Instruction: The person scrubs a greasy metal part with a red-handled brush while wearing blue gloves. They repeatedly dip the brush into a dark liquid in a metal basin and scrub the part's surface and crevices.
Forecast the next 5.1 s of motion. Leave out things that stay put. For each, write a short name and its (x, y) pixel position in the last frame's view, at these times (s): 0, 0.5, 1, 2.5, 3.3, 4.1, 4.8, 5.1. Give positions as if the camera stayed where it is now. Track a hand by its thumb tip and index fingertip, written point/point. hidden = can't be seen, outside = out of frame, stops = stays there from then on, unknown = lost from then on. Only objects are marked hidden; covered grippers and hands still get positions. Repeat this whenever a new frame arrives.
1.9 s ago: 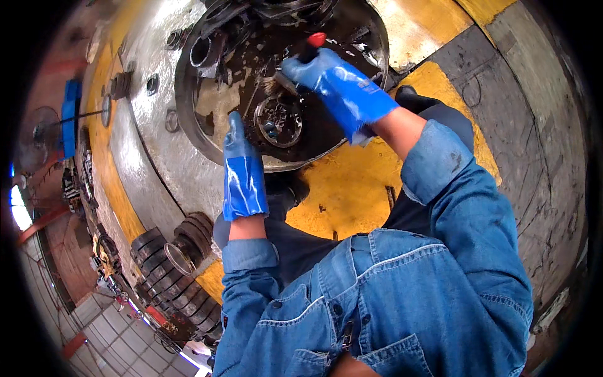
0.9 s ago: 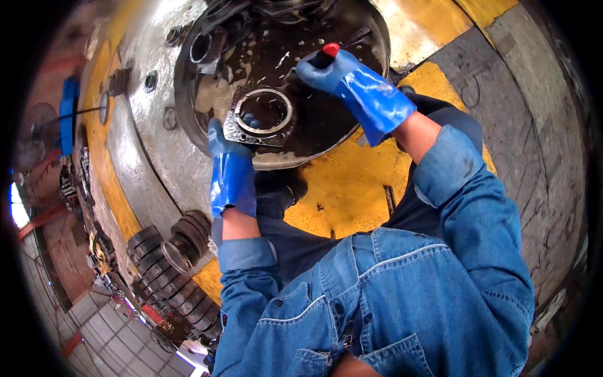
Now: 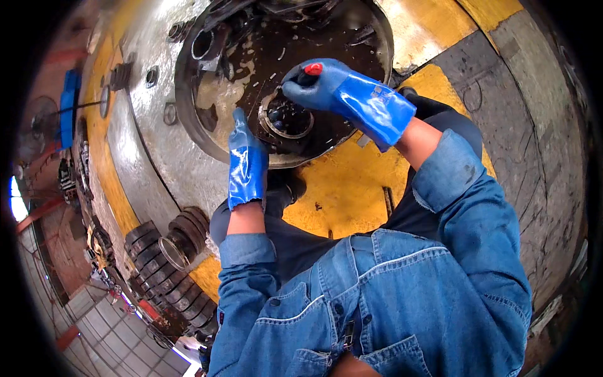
red-tipped cleaning brush: (300, 83) (316, 76) (304, 59) (283, 83) (307, 70) (338, 87) stops
square metal flange with ring: (285, 117) (285, 118) (287, 116) (284, 126) (241, 116) (275, 128) stops
left hand: (259, 121)/(248, 106) (245, 108)/(254, 103) (247, 109)/(252, 110) (234, 103)/(255, 97) (185, 114)/(210, 104) (228, 109)/(237, 101) (231, 108)/(248, 106) (230, 108)/(246, 105)
right hand: (290, 86)/(291, 83) (304, 77)/(308, 85) (284, 64)/(290, 70) (268, 85)/(275, 97) (295, 75)/(302, 87) (328, 89)/(334, 84) stops

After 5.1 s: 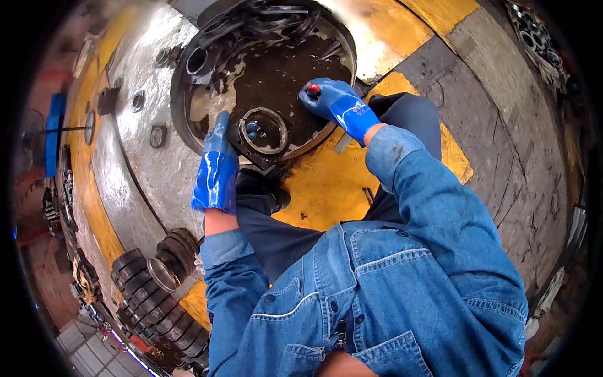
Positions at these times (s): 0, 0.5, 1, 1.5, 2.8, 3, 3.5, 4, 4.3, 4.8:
red-tipped cleaning brush: (311, 92) (311, 92) (308, 92) (309, 92) (314, 94) (317, 93) (323, 92) (314, 97) (318, 100) (320, 102)
square metal flange with ring: (262, 133) (261, 133) (259, 134) (258, 134) (270, 134) (276, 132) (280, 128) (125, 58) (161, 77) (161, 77)
left hand: (223, 114)/(235, 113) (223, 113)/(233, 111) (221, 113)/(230, 111) (220, 114)/(231, 112) (229, 116)/(242, 117) (232, 113)/(247, 116) (240, 113)/(257, 116) (125, 68)/(132, 71) (217, 83)/(191, 63) (214, 81)/(207, 60)

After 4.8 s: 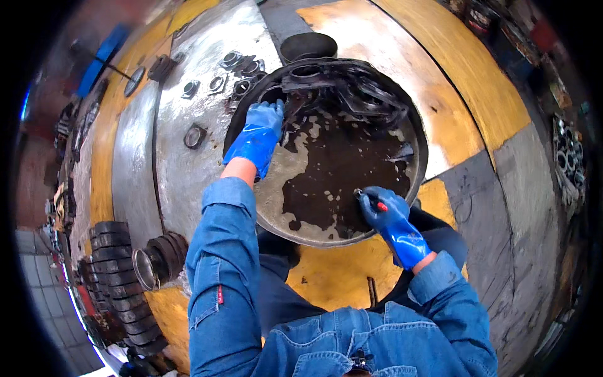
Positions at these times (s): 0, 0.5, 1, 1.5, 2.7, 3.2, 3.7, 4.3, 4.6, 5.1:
red-tipped cleaning brush: (373, 202) (361, 188) (352, 174) (338, 172) (330, 196) (342, 195) (324, 206) (335, 186) (332, 195) (328, 213)
greasy metal flange with tall collar: (274, 100) (265, 163) (314, 201) (299, 201) (302, 196) (311, 199) stops
left hand: (278, 124)/(279, 98) (253, 139)/(254, 134) (291, 178)/(297, 175) (277, 188)/(276, 176) (276, 188)/(278, 166) (295, 170)/(293, 173) (297, 168)/(298, 176) (288, 171)/(287, 176) (286, 173)/(285, 178) (296, 172)/(294, 179)
right hand: (364, 196)/(365, 194) (353, 184)/(359, 187) (347, 175)/(341, 176) (327, 173)/(320, 176) (319, 202)/(323, 209) (335, 195)/(326, 204) (318, 207)/(317, 196) (339, 182)/(329, 176) (331, 185)/(321, 190) (318, 214)/(316, 199)

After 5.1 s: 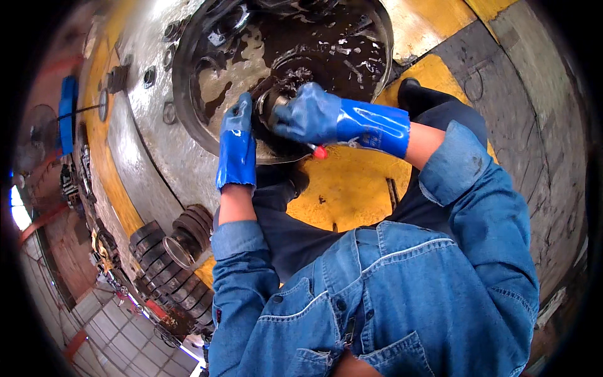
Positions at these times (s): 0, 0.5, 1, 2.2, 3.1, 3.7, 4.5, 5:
red-tipped cleaning brush: (296, 123) (299, 93) (300, 103) (301, 67) (297, 51) (299, 65) (305, 65) (291, 82)
greasy metal flange with tall collar: (272, 113) (279, 113) (279, 115) (281, 114) (278, 97) (281, 101) (268, 98) (268, 92)
left hand: (248, 96)/(255, 104) (248, 95)/(255, 100) (251, 95)/(257, 101) (235, 96)/(259, 115) (250, 92)/(251, 85) (251, 91)/(256, 92) (238, 83)/(239, 85) (239, 88)/(241, 86)
right hand: (283, 128)/(277, 113) (291, 106)/(298, 104) (290, 114)/(295, 112) (286, 72)/(287, 76) (298, 45)/(290, 57) (292, 72)/(298, 68) (299, 54)/(288, 60) (290, 93)/(289, 90)

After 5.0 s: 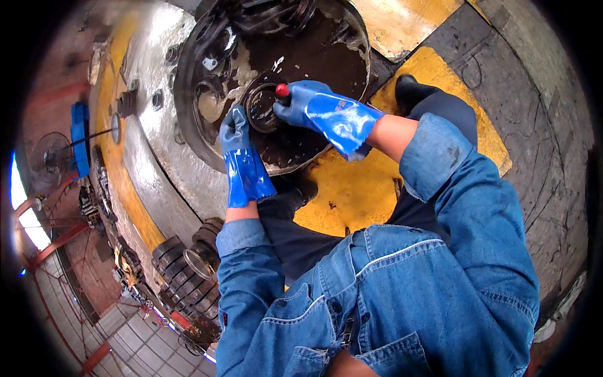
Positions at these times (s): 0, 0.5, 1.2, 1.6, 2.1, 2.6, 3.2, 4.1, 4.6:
red-tipped cleaning brush: (282, 98) (275, 113) (294, 79) (282, 69) (284, 70) (274, 75) (293, 77) (293, 98) (283, 119)
greasy metal flange with tall collar: (265, 108) (266, 113) (270, 115) (267, 115) (269, 117) (268, 120) (265, 121) (277, 121) (274, 123)
left hand: (237, 108)/(240, 105) (246, 114)/(243, 110) (232, 118)/(247, 113) (223, 117)/(254, 108) (224, 118)/(255, 108) (227, 117)/(252, 110) (238, 130)/(239, 123) (252, 116)/(252, 112) (247, 114)/(257, 112)
right hand: (282, 108)/(282, 105) (281, 108)/(275, 98) (278, 92)/(285, 94) (271, 74)/(279, 71) (268, 78)/(277, 83) (268, 74)/(273, 82) (285, 83)/(296, 87) (287, 107)/(276, 98) (287, 117)/(281, 105)

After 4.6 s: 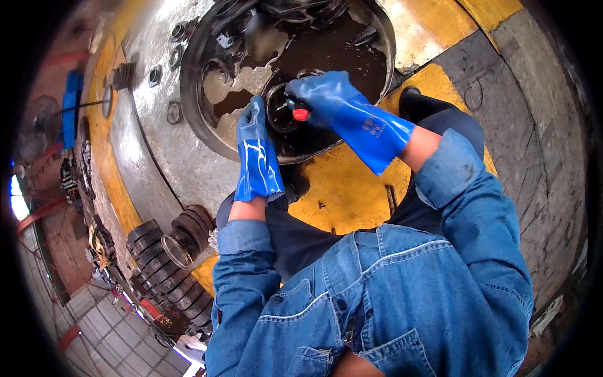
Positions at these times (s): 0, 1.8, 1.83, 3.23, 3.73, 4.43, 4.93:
red-tipped cleaning brush: (296, 108) (326, 70) (329, 70) (286, 110) (306, 84) (320, 68) (310, 57)
left hand: (257, 98)/(266, 97) (243, 102)/(265, 103) (244, 103)/(263, 106) (258, 89)/(259, 93) (260, 92)/(259, 95) (239, 93)/(260, 91) (229, 96)/(258, 90)
right hand: (301, 106)/(296, 94) (315, 66)/(322, 77) (314, 69)/(321, 80) (286, 104)/(284, 96) (296, 95)/(285, 89) (306, 71)/(315, 74) (292, 56)/(295, 64)

